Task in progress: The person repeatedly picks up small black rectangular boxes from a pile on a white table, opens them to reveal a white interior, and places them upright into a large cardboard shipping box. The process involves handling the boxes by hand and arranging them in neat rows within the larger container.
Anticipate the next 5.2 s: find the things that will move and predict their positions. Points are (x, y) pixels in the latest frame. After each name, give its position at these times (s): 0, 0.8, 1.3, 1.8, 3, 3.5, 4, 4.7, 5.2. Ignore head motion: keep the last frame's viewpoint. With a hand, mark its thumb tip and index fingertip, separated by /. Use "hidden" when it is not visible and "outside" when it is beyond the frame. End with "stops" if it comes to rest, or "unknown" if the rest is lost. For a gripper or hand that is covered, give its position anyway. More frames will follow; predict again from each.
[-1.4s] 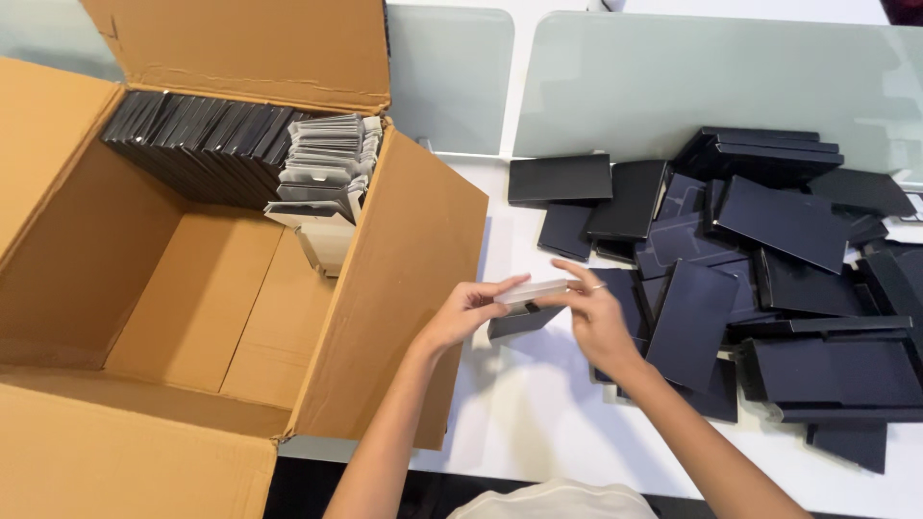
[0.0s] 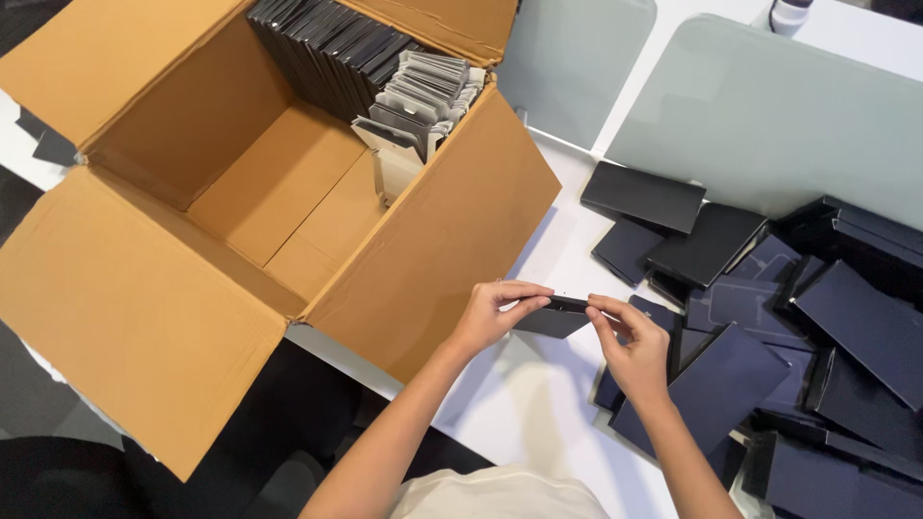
slim black rectangular box: (557, 316) (572, 307) (519, 239) (384, 45) outside (222, 13) (223, 32) (213, 53) (213, 53)
left hand: (542, 302)/(547, 291) (553, 337)/(567, 303) (517, 276)/(528, 253) (311, 50)/(310, 13) (362, 88)/(379, 53) (305, 160)/(271, 139) (308, 164)/(283, 147) (302, 146)/(273, 156) (279, 260)/(299, 209)
right hand: (591, 311)/(591, 299) (579, 311)/(595, 301) (508, 298)/(561, 224) (365, 97)/(421, 19) outside (206, 22)/outside (210, 46)/outside (303, 99)/(303, 39) (347, 209)/(359, 156)

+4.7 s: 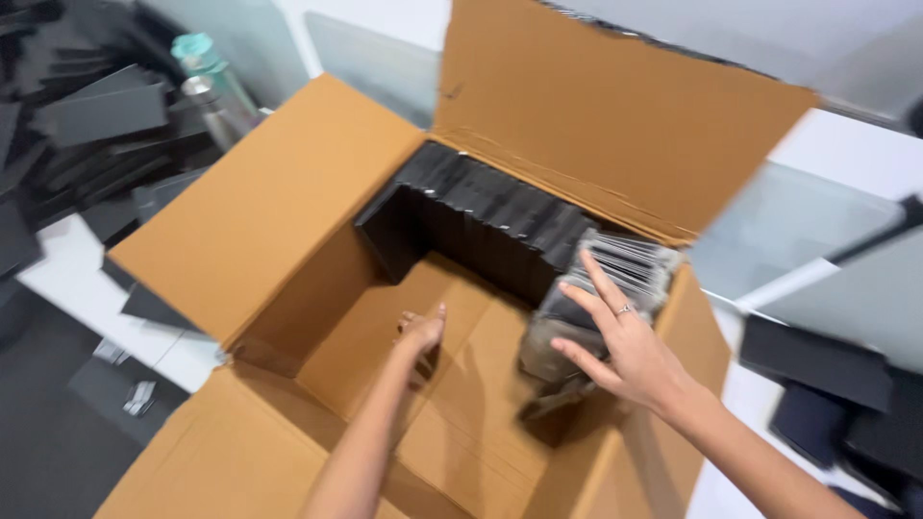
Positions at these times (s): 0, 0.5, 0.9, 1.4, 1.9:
flattened black and white box: (560, 408) (560, 408) (587, 422) (573, 371) (591, 371)
left hand: (444, 302)/(403, 304) (454, 472)/(460, 393) (542, 406)/(538, 363) (553, 368)/(532, 353) (563, 370)/(518, 332)
right hand: (560, 348)/(566, 284) (631, 503)/(634, 427) (621, 452)/(622, 438) (612, 363)/(615, 352) (629, 365)/(652, 346)

